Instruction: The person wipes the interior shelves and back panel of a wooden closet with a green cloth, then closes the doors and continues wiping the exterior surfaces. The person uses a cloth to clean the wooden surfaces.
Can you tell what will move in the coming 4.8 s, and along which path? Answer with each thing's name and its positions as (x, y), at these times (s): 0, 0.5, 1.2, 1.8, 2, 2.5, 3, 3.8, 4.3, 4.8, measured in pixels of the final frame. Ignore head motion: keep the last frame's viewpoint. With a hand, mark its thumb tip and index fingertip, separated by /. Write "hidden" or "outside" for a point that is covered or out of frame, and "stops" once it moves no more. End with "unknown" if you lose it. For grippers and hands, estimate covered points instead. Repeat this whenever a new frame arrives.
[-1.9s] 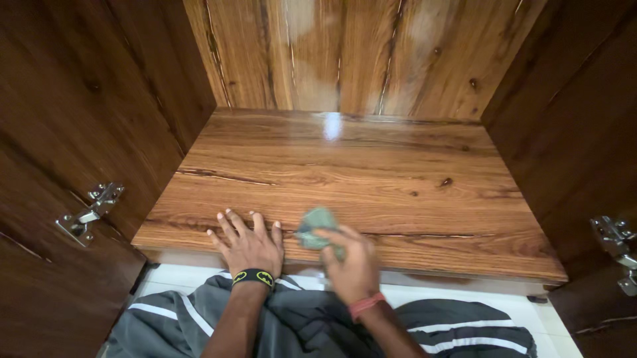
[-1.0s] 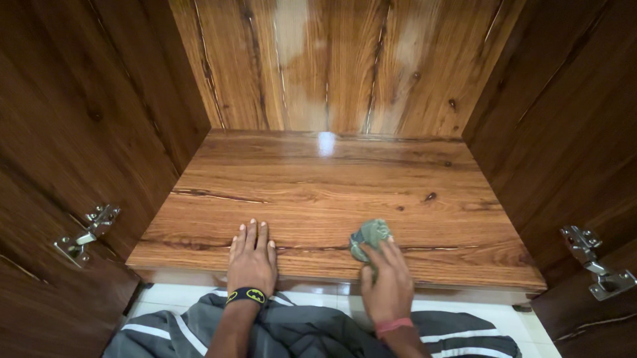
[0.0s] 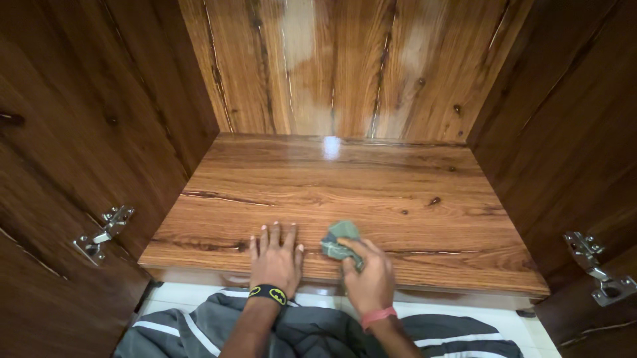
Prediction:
green cloth: (341, 242) (343, 246) (348, 246) (353, 246) (358, 239) (370, 214) (376, 202) (376, 277) (371, 303) (364, 318)
left hand: (299, 248)/(291, 224) (319, 254)/(315, 230) (326, 272)/(321, 237) (333, 259)/(325, 230) (341, 246)/(331, 213) (353, 204)/(338, 172) (360, 200)/(339, 164) (366, 272)/(349, 260) (365, 297)/(351, 268) (357, 308)/(343, 285)
right hand: (347, 262)/(343, 242) (345, 269)/(342, 251) (346, 275)/(345, 252) (355, 272)/(348, 246) (354, 262)/(354, 242) (377, 243)/(367, 223) (382, 229)/(370, 207) (375, 297)/(381, 287) (376, 330)/(378, 314) (372, 341)/(372, 322)

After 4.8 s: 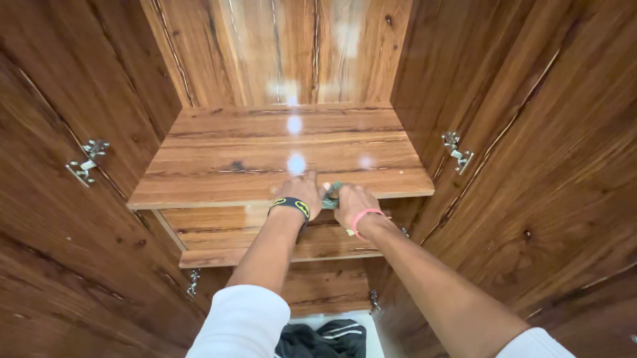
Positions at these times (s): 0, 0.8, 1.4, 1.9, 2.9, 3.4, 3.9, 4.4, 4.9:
green cloth: (331, 196) (323, 218) (361, 221) (432, 258) (421, 309) (404, 292) (338, 298) outside outside
wooden closet door: (65, 249) (65, 249) (65, 249) (65, 249) (65, 249) (65, 249) (65, 249) (65, 249) outside
left hand: (325, 187)/(312, 178) (316, 219)/(302, 190) (342, 234)/(319, 192) (404, 264)/(378, 215) (400, 304)/(372, 261) (380, 301)/(354, 257) (279, 300)/(252, 249) outside outside
right hand: (340, 208)/(338, 199) (327, 239)/(320, 221) (376, 246)/(360, 218) (446, 285)/(427, 252) (437, 339)/(413, 301) (424, 322)/(404, 287) (353, 329)/(336, 290) outside outside

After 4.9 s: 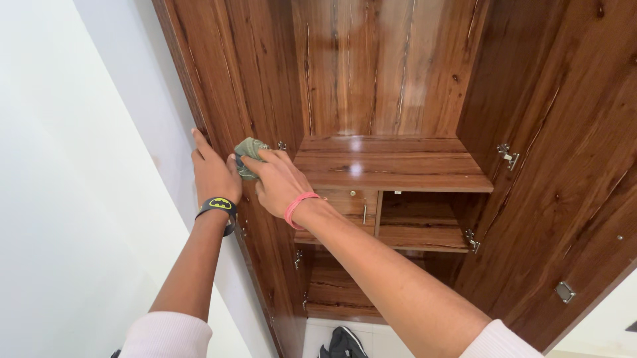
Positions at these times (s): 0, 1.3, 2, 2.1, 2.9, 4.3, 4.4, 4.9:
green cloth: (250, 158) (411, 127) outside outside outside (437, 130) (433, 128) (419, 125)
wooden closet door: (234, 139) (320, 93) (397, 137) (397, 137) (397, 137) (323, 93) (326, 95) (321, 84)
wooden closet door: (577, 174) (577, 174) (577, 174) (577, 174) (620, 97) (462, 123) (456, 121) (455, 108)
left hand: (231, 157)/(190, 129) (392, 134)/(365, 107) outside outside outside (398, 125)/(411, 102) (392, 125)/(401, 99) (390, 129)/(387, 96)
right hand: (263, 185)/(245, 158) (415, 154)/(404, 127) outside outside outside (428, 149)/(437, 123) (426, 145)/(433, 120) (421, 142)/(420, 120)

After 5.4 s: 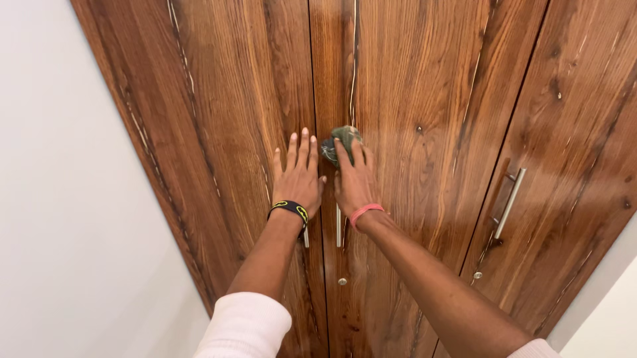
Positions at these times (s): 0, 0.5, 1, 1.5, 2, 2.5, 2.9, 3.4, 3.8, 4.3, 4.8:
green cloth: (341, 146) (344, 133) (340, 133) (339, 132) (345, 101) (366, 0) outside outside outside outside outside
left hand: (324, 176)/(311, 136) (319, 149)/(317, 117) (318, 153)/(316, 117) (331, 101)/(316, 46) (326, 96)/(316, 50) (328, 98)/(316, 48) (334, 87)/(318, 49) outside outside outside outside
right hand: (341, 176)/(339, 141) (338, 159)/(331, 130) (339, 158)/(330, 133) (345, 155)/(330, 131) (364, 112)/(337, 97) (357, 32)/outside (344, 18)/outside (345, 11)/outside outside outside outside

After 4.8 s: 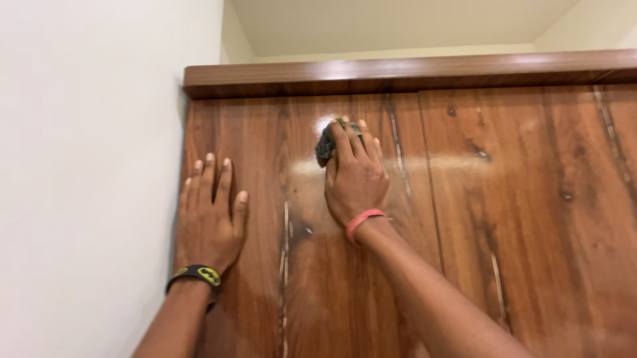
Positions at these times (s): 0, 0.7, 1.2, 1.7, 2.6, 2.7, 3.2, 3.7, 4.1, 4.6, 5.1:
green cloth: (335, 142) (265, 109) (209, 113) (225, 108) (307, 108) (271, 110) (279, 120) (407, 110) (265, 122) (287, 126) (402, 121)
left hand: (244, 193)/(226, 160) (226, 194)/(206, 162) (214, 198)/(201, 170) (213, 197)/(201, 167) (223, 200)/(207, 168) (222, 201)/(207, 169) (221, 197)/(214, 166) (222, 199)/(221, 168) (217, 197)/(209, 169) (214, 198)/(206, 167) (213, 196)/(192, 165)
right hand: (334, 155)/(336, 121) (266, 125)/(263, 105) (223, 126)/(206, 106) (225, 129)/(213, 106) (298, 133)/(299, 98) (273, 135)/(262, 101) (276, 147)/(274, 116) (394, 131)/(409, 100) (258, 153)/(256, 119) (292, 154)/(281, 124) (391, 144)/(400, 112)

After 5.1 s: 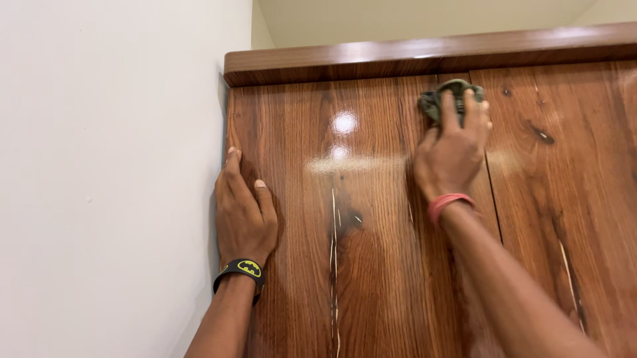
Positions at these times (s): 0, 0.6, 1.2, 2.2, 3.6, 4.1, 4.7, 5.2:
green cloth: (450, 102) (271, 147) (451, 142) (275, 161) (317, 149) (300, 146) (269, 150) (379, 152)
left hand: (256, 183)/(235, 151) (251, 178)/(240, 153) (248, 183)/(244, 159) (282, 183)/(273, 149) (336, 168)/(318, 143) (295, 166)/(297, 144) (288, 167)/(268, 148) (388, 176)/(380, 145)
right hand: (437, 127)/(447, 92) (265, 175)/(262, 144) (443, 170)/(451, 134) (286, 164)/(283, 134) (397, 177)/(411, 136) (398, 178)/(412, 137) (400, 178)/(412, 138) (409, 175)/(415, 140)

